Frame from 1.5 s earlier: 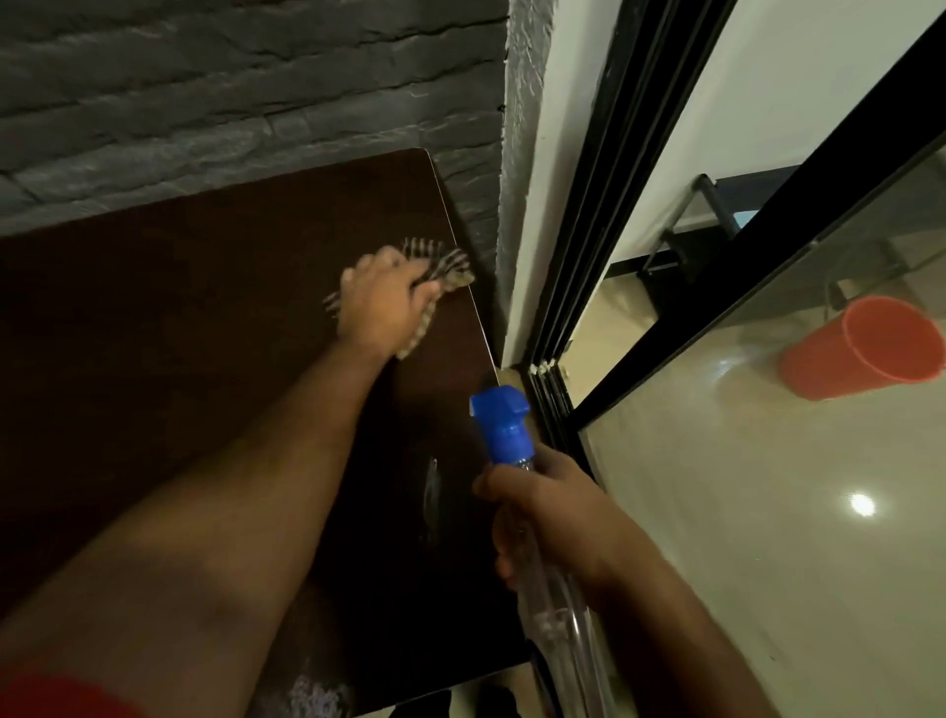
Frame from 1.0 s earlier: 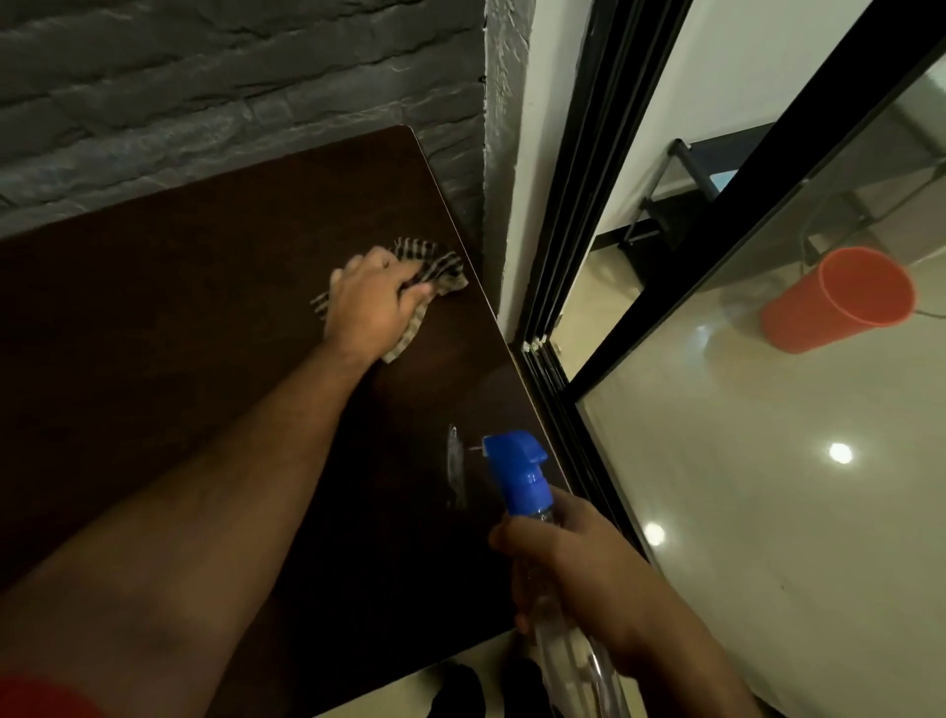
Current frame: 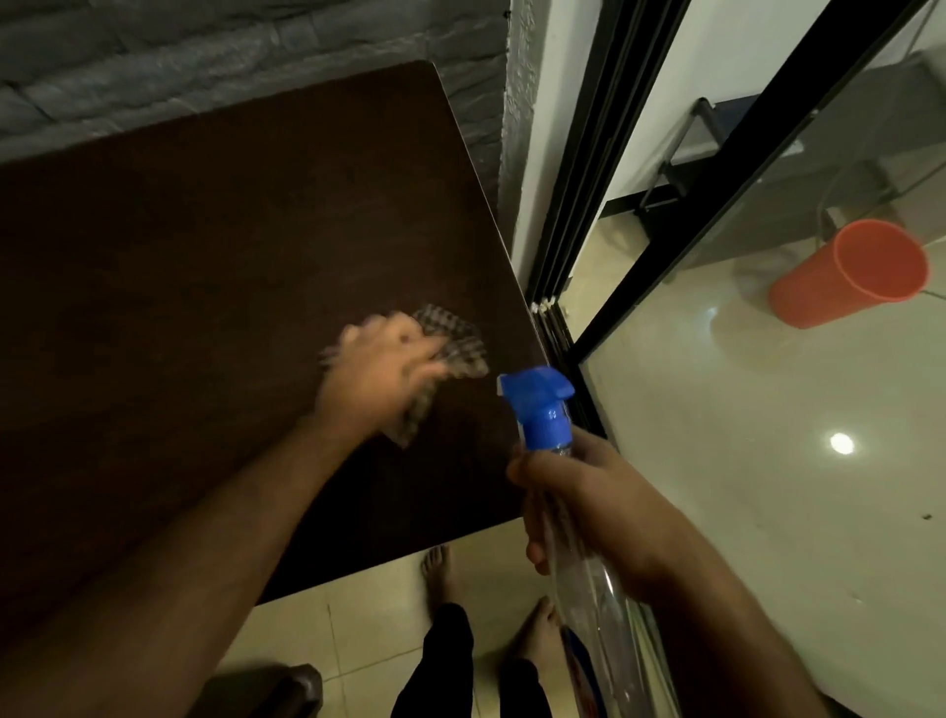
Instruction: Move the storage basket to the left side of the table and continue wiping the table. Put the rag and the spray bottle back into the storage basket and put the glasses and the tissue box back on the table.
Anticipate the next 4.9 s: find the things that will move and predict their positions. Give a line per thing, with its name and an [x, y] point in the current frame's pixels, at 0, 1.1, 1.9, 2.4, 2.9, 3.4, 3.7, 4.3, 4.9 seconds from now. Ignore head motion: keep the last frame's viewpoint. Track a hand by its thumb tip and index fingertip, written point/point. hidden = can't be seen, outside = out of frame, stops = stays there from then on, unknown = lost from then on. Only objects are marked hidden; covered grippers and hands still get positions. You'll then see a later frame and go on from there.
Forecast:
striped rag: [438, 355] [531, 390] [552, 454] [553, 419] [542, 576] [426, 544] [141, 501] outside outside
clear spray bottle with blue trigger: [579, 570] [668, 638] [649, 635] [626, 596] [602, 531] [540, 462] [422, 396] [52, 383] outside
left hand: [436, 339]/[435, 315] [539, 394]/[531, 364] [570, 501]/[562, 478] [574, 427]/[572, 413] [556, 594]/[548, 567] [423, 533]/[416, 497] [172, 487]/[188, 436] outside outside
right hand: [511, 470]/[512, 451] [618, 576]/[620, 556] [620, 576]/[618, 556] [592, 517]/[593, 501] [588, 555]/[594, 509] [438, 600]/[479, 527] outside/[37, 402] outside unknown

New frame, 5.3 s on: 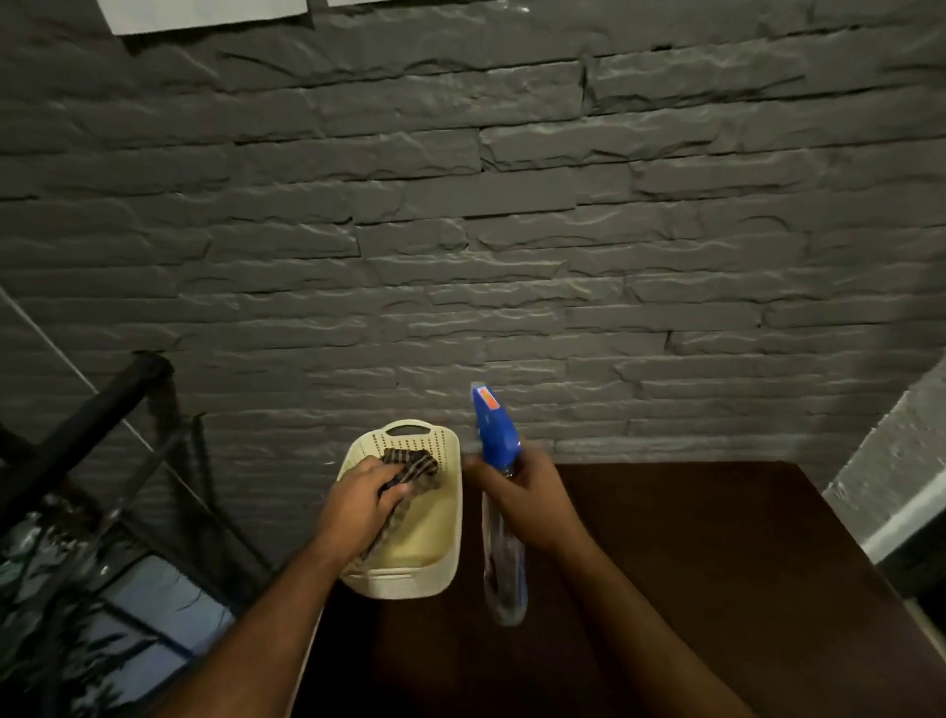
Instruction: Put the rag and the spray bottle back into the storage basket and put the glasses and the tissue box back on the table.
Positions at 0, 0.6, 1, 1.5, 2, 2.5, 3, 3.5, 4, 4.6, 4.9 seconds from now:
striped rag: [405, 477] [419, 531] [415, 557] [404, 557] stops
clear spray bottle with blue trigger: [501, 515] [410, 409] [411, 455] [404, 455] stops
left hand: [408, 483]/[406, 476] [421, 536]/[428, 526] [419, 546]/[425, 548] [412, 521]/[415, 514] [395, 635]/[385, 608] outside unknown
right hand: [465, 463]/[473, 461] [384, 391]/[393, 382] [399, 434]/[399, 423] [408, 452]/[411, 423] [416, 598]/[411, 561] outside unknown

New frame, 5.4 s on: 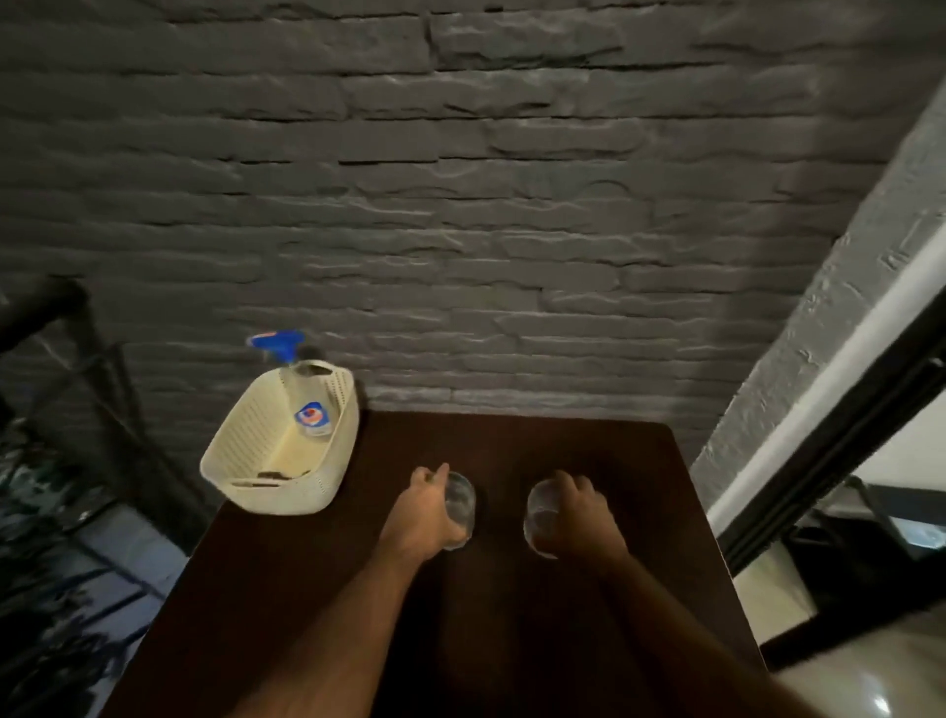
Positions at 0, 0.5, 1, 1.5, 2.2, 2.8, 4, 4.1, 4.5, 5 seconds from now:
clear drinking glass: [455, 508] [485, 438] [500, 421] [502, 413] [494, 419] stops
clear drinking glass: [544, 517] [554, 464] [545, 431] [544, 421] stops
wooden tissue box with white tissues: outside outside outside outside outside outside outside outside outside [496, 535]
left hand: [469, 529]/[446, 461] [499, 445]/[475, 399] [512, 426]/[485, 390] [515, 412]/[489, 384] [478, 465]/[433, 423] outside outside outside outside [486, 548]/[481, 501]
right hand: [528, 529]/[554, 470] [537, 450]/[564, 423] [535, 418]/[558, 393] [533, 406]/[560, 384] [512, 454]/[525, 419] outside outside outside outside [523, 536]/[511, 507]

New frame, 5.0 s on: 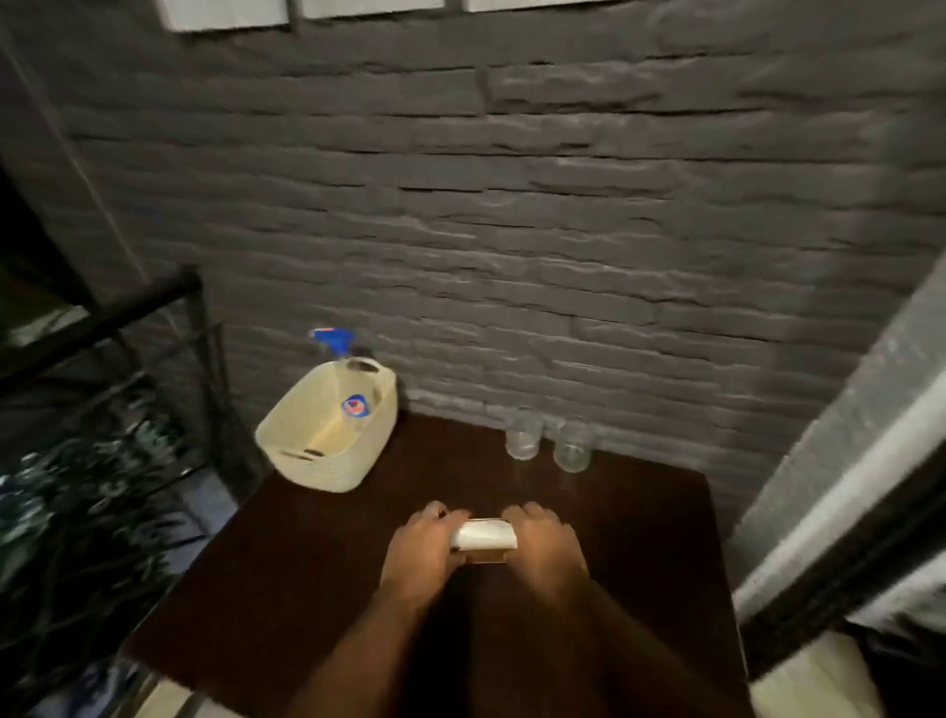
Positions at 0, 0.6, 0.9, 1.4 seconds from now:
wooden tissue box with white tissues: [483, 540] [636, 490] [665, 460] [679, 443]
left hand: [469, 550]/[474, 505] [615, 510]/[624, 476] [642, 480]/[645, 450] [648, 462]/[648, 438]
right hand: [508, 547]/[503, 517] [642, 517]/[650, 497] [676, 481]/[672, 465] [680, 467]/[682, 446]

